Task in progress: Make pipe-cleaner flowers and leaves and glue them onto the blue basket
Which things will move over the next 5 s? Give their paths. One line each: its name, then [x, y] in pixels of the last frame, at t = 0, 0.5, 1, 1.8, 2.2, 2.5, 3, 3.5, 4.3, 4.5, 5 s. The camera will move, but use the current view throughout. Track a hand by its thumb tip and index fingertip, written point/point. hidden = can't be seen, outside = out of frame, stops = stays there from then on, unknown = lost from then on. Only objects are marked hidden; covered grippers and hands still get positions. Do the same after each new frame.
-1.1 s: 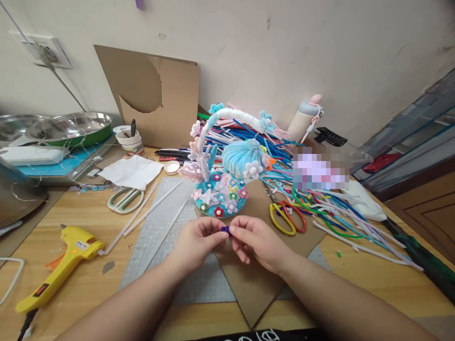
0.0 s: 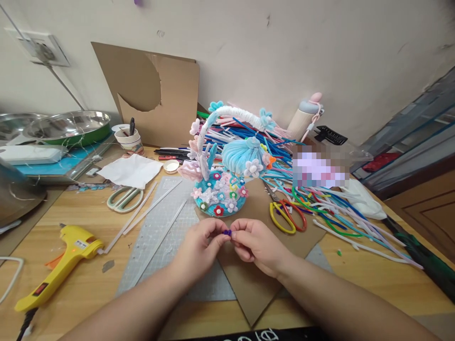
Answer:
small purple pipe-cleaner flower: [227, 232] [227, 233] [224, 230] [227, 233] [227, 236] [228, 238] [223, 234] [226, 233] [229, 242] stops
left hand: [228, 234]/[229, 236] [230, 230]/[230, 233] [231, 233]/[226, 241] [231, 237]/[226, 239] [230, 232]/[227, 243] [230, 234]/[228, 245] [233, 241]/[227, 247] [232, 237]/[230, 242] [234, 247]/[230, 252] [234, 249]/[230, 255] [232, 243]/[228, 251]
right hand: [229, 234]/[233, 238] [231, 232]/[232, 237] [231, 235]/[229, 242] [231, 231]/[232, 232] [232, 237]/[231, 240] [233, 238]/[231, 244] [232, 238]/[229, 243] [234, 236]/[231, 241] [232, 238]/[232, 239] [234, 245]/[233, 246] [236, 246]/[234, 250]

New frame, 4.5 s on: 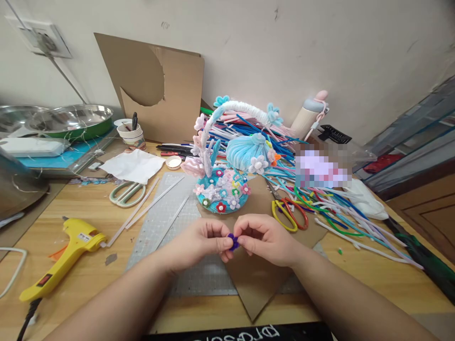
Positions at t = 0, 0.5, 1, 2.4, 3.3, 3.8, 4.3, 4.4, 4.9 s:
small purple pipe-cleaner flower: [233, 242] [231, 241] [232, 234] [231, 228] [232, 222] [229, 226] [229, 230] [230, 231] [231, 224]
left hand: [239, 244]/[234, 250] [235, 239]/[232, 246] [233, 236]/[230, 243] [235, 230]/[230, 229] [233, 224]/[231, 221] [237, 230]/[231, 229] [238, 231]/[232, 231] [237, 231]/[231, 231] [232, 229]/[227, 222]
right hand: [237, 241]/[236, 242] [239, 241]/[237, 246] [237, 238]/[239, 239] [231, 227]/[237, 233] [233, 222]/[239, 229] [232, 228]/[234, 235] [233, 230]/[237, 236] [232, 230]/[237, 234] [235, 228]/[235, 231]

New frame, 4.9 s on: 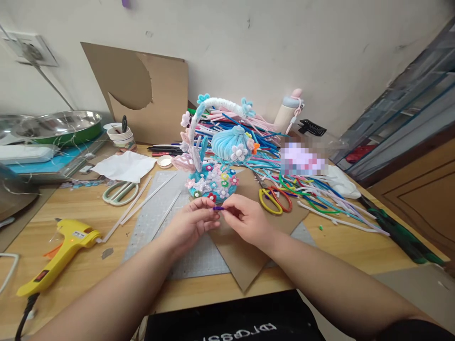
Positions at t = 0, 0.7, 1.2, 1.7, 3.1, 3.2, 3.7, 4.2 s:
left hand: [219, 211]/[215, 207] [223, 215]/[218, 212] [222, 218]/[218, 216] [223, 221]/[219, 219] [220, 212]/[216, 211] [219, 213]/[216, 211] [218, 213]/[214, 211] [224, 217]/[217, 215]

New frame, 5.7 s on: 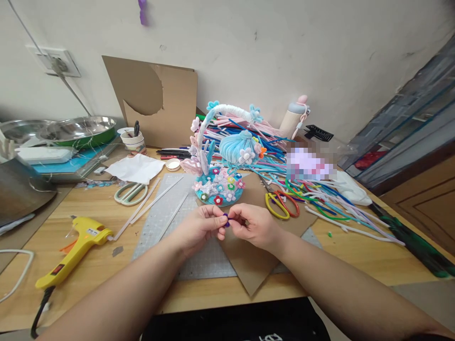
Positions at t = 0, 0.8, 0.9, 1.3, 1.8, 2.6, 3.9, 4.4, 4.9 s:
small purple pipe-cleaner flower: [227, 221] [226, 213] [226, 211] [226, 215] [227, 218] [227, 225] [225, 222] stops

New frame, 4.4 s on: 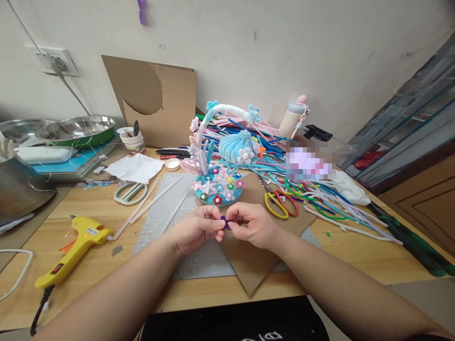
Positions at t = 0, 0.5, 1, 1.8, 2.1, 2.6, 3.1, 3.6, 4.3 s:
small purple pipe-cleaner flower: [225, 222] [225, 220] [225, 219] [224, 214] [225, 216] [226, 216] [223, 214] [225, 212] [225, 216]
left hand: [227, 224]/[220, 220] [226, 221]/[222, 219] [228, 221]/[222, 219] [232, 217]/[226, 215] [233, 219]/[226, 218] [232, 219]/[225, 215] [231, 216]/[224, 215] stops
right hand: [230, 226]/[228, 224] [231, 223]/[226, 222] [231, 221]/[227, 222] [227, 216]/[230, 220] [226, 218]/[230, 217] [226, 218]/[230, 217] [227, 217]/[229, 221] [226, 214]/[228, 213] [227, 219]/[226, 216]

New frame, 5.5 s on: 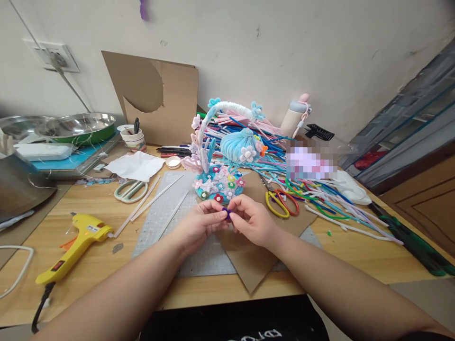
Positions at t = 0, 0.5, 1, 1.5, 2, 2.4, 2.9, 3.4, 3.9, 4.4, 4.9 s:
right hand: [230, 217]/[230, 214] [228, 215]/[231, 220] [230, 218]/[235, 223] [228, 212]/[231, 212] [231, 222]/[230, 220] [232, 223]/[231, 222] [232, 223]/[232, 223] [228, 214]/[229, 215] [231, 216]/[233, 222] [228, 215]/[227, 214] [226, 219]/[229, 216]

